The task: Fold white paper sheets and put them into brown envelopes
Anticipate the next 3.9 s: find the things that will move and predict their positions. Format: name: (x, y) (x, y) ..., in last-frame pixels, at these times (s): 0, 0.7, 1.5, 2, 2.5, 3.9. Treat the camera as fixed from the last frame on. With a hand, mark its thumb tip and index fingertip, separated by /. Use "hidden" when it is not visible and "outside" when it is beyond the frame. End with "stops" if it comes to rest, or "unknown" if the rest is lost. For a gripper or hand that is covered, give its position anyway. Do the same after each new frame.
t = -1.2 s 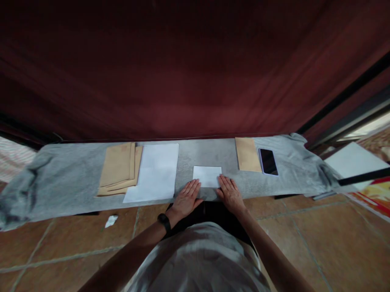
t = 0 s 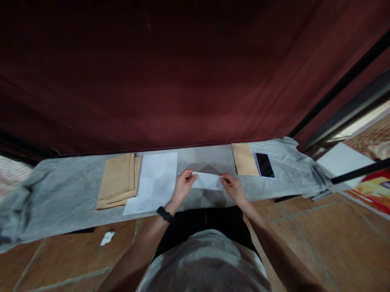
left hand: (197, 176)/(196, 178) (196, 182)/(196, 173) (205, 199)/(199, 183) (199, 199)/(198, 184) (202, 189)/(202, 177) (207, 190)/(203, 178)
right hand: (222, 179)/(217, 178) (209, 189)/(207, 179) (214, 194)/(214, 182) (196, 188)/(196, 179) (206, 187)/(205, 178) (213, 196)/(211, 184)

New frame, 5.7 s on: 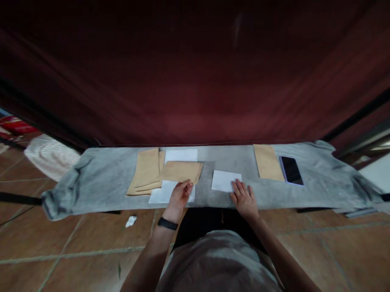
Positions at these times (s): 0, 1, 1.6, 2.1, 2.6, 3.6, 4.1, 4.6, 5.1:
left hand: (190, 182)/(185, 182) (231, 201)/(230, 186) (229, 201)/(228, 186) (231, 203)/(230, 186) (228, 201)/(230, 188) (229, 201)/(229, 186) (235, 188)/(233, 177) (226, 185)/(222, 173) (227, 193)/(227, 181)
right hand: (233, 195)/(233, 183) (233, 195)/(233, 183) (225, 193)/(226, 181) (238, 197)/(240, 184) (223, 187)/(220, 180) (235, 188)/(236, 178) (233, 193)/(232, 182) stops

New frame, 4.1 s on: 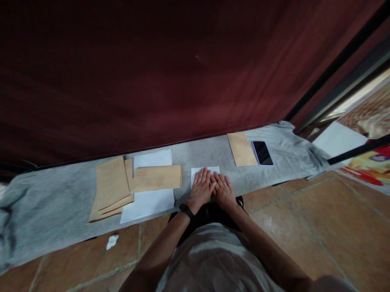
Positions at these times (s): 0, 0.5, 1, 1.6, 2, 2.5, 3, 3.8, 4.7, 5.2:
folded white paper sheet: (205, 178) (207, 176) (206, 177) (205, 178) (204, 179) (204, 179) (205, 177) (205, 178) (202, 161) (209, 176)
left hand: (214, 184)/(210, 172) (205, 182)/(199, 170) (207, 190)/(205, 178) (206, 195)/(205, 181) (206, 197)/(201, 182) (205, 191)/(203, 178) (202, 186)/(199, 174) (187, 188)/(183, 173) (194, 186)/(190, 171) (208, 195)/(206, 182)
right hand: (213, 188)/(210, 178) (211, 188)/(211, 177) (211, 188)/(211, 177) (210, 195)/(209, 181) (217, 193)/(216, 180) (209, 186)/(207, 174) (210, 181)/(210, 171) (217, 181)/(218, 170) (214, 163)/(208, 161) (216, 188)/(211, 182)

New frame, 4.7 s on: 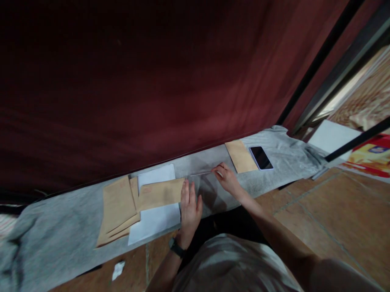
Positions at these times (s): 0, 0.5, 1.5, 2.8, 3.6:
folded white paper sheet: (203, 172) (211, 185) (211, 185) (213, 180) (213, 180)
brown envelope: (162, 193) (162, 193) (162, 193) (173, 192) (191, 196)
left hand: (199, 197)/(193, 183) (214, 206)/(210, 192) (210, 196)/(208, 184) (196, 205)/(192, 187) (198, 207)/(195, 184)
right hand: (215, 173)/(210, 172) (220, 197)/(215, 192) (218, 189)/(217, 179) (196, 193)/(192, 191) (213, 189)/(213, 189)

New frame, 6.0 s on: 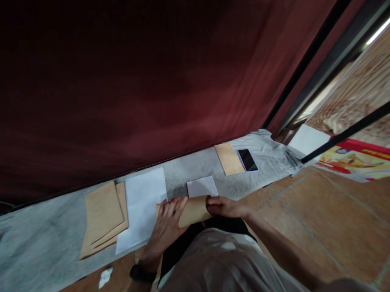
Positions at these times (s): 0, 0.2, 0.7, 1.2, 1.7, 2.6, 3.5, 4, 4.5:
folded white paper sheet: (202, 188) (202, 188) (202, 190) (207, 186) (208, 195) (223, 191) (234, 197) hidden hidden
brown envelope: (185, 212) (168, 208) (164, 209) (164, 209) (167, 204) (192, 199) (197, 198) (197, 183) (192, 186)
left hand: (184, 220)/(185, 199) (169, 218)/(164, 197) (165, 220)/(159, 199) (166, 220)/(159, 199) (170, 213)/(162, 195) (194, 212)/(186, 187) (196, 205)/(195, 186) (198, 201)/(199, 200) (202, 204)/(196, 202)
right hand: (208, 203)/(204, 201) (214, 185)/(214, 182) (212, 189)/(215, 185) (217, 184)/(217, 181) (217, 186)/(214, 188) (211, 185)/(208, 192) (217, 194)/(212, 183) (214, 192)/(213, 188) (210, 196)/(209, 194)

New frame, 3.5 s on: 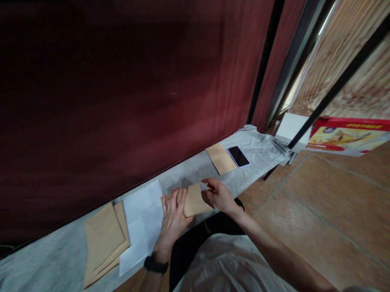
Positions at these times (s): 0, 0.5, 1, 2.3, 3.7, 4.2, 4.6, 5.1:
brown envelope: (190, 201) (189, 187) (184, 191) (186, 189) stops
left hand: (191, 209)/(186, 190) (193, 204)/(194, 203) (196, 206)/(191, 206) (188, 210)/(181, 198) (191, 182)/(189, 173) (193, 191)/(193, 181) (198, 217)/(196, 203) (201, 220)/(198, 203)
right hand: (208, 193)/(202, 184) (205, 192)/(205, 189) (202, 197)/(203, 195) (204, 202)/(199, 195) (201, 204)/(195, 200) (201, 204)/(195, 201) (199, 202)/(193, 198) (185, 187)/(179, 183)

